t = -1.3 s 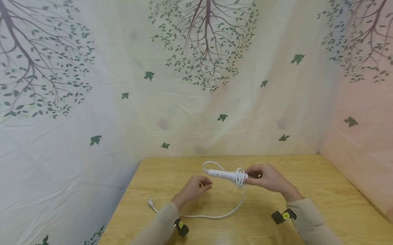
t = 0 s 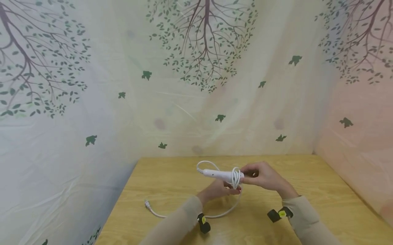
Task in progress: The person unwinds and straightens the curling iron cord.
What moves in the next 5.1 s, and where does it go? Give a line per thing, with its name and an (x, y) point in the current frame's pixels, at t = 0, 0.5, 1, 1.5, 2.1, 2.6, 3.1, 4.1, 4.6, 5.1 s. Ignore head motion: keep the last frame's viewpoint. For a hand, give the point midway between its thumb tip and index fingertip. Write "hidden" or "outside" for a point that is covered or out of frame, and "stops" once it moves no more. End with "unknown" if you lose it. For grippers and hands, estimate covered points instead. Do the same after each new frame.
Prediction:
white curling iron with cord: (230, 176) (229, 177) (229, 177) (230, 177) (229, 178) (230, 182) (230, 188) (235, 186) (238, 180) (239, 176)
left hand: (240, 189) (242, 192) (239, 189) (233, 189) (227, 185) (218, 180) (209, 169) (195, 166) (188, 179) (188, 194)
right hand: (240, 177) (240, 177) (239, 178) (240, 178) (240, 178) (241, 182) (241, 188) (245, 187) (248, 182) (250, 178)

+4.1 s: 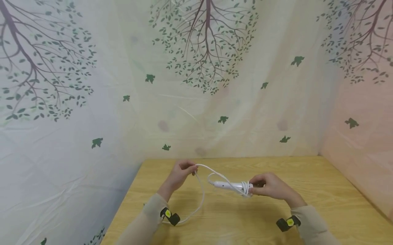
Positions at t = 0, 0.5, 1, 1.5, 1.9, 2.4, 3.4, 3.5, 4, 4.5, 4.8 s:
white curling iron with cord: (238, 187) (241, 182) (243, 178) (242, 174) (240, 173) (239, 173) (236, 181) (236, 183) (235, 191) (239, 195) (241, 194)
left hand: (198, 168) (191, 181) (191, 196) (193, 201) (192, 197) (190, 196) (194, 178) (194, 174) (187, 155) (178, 147) (176, 149)
right hand: (249, 189) (251, 184) (253, 180) (252, 177) (250, 176) (249, 175) (247, 183) (247, 184) (247, 190) (250, 194) (252, 193)

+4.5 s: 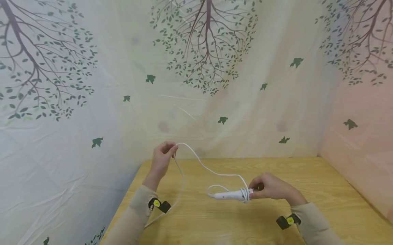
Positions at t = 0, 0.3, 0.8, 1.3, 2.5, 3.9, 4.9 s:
white curling iron with cord: (239, 195) (241, 194) (247, 187) (250, 181) (250, 167) (244, 173) (244, 175)
left hand: (178, 147) (176, 149) (173, 162) (172, 180) (186, 201) (229, 181) (237, 183)
right hand: (249, 194) (252, 193) (257, 190) (260, 184) (262, 172) (254, 176) (252, 178)

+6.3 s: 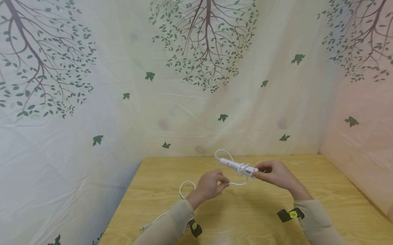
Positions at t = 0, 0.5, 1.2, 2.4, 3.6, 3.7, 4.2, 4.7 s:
white curling iron with cord: (244, 169) (244, 170) (240, 182) (242, 196) (249, 178) (249, 177) (249, 171) (249, 168)
left hand: (230, 184) (223, 183) (212, 177) (209, 166) (203, 177) (202, 179) (202, 188) (205, 194)
right hand: (254, 172) (254, 173) (249, 183) (252, 195) (256, 181) (257, 180) (258, 174) (258, 171)

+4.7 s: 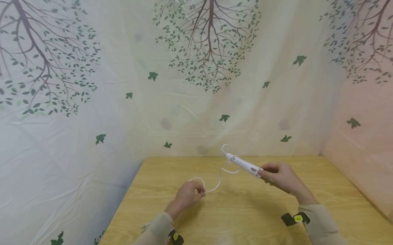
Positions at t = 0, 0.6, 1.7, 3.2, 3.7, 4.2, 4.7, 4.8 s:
white curling iron with cord: (251, 168) (249, 167) (247, 169) (247, 170) (245, 174) (243, 186) (244, 192) (244, 194)
left hand: (205, 194) (210, 196) (216, 179) (227, 183) (222, 183) (214, 179) (214, 174) (213, 173)
right hand: (259, 172) (258, 171) (255, 172) (255, 173) (254, 176) (252, 186) (253, 191) (253, 192)

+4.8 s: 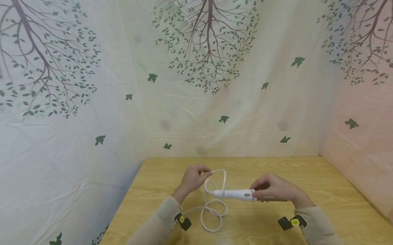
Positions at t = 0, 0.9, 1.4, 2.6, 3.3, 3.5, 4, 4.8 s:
white curling iron with cord: (244, 195) (248, 194) (250, 186) (253, 169) (254, 170) stops
left hand: (212, 173) (207, 170) (204, 172) (206, 191) (208, 192) (210, 189) (211, 185) (217, 169)
right hand: (252, 193) (257, 194) (258, 187) (262, 171) (263, 171) stops

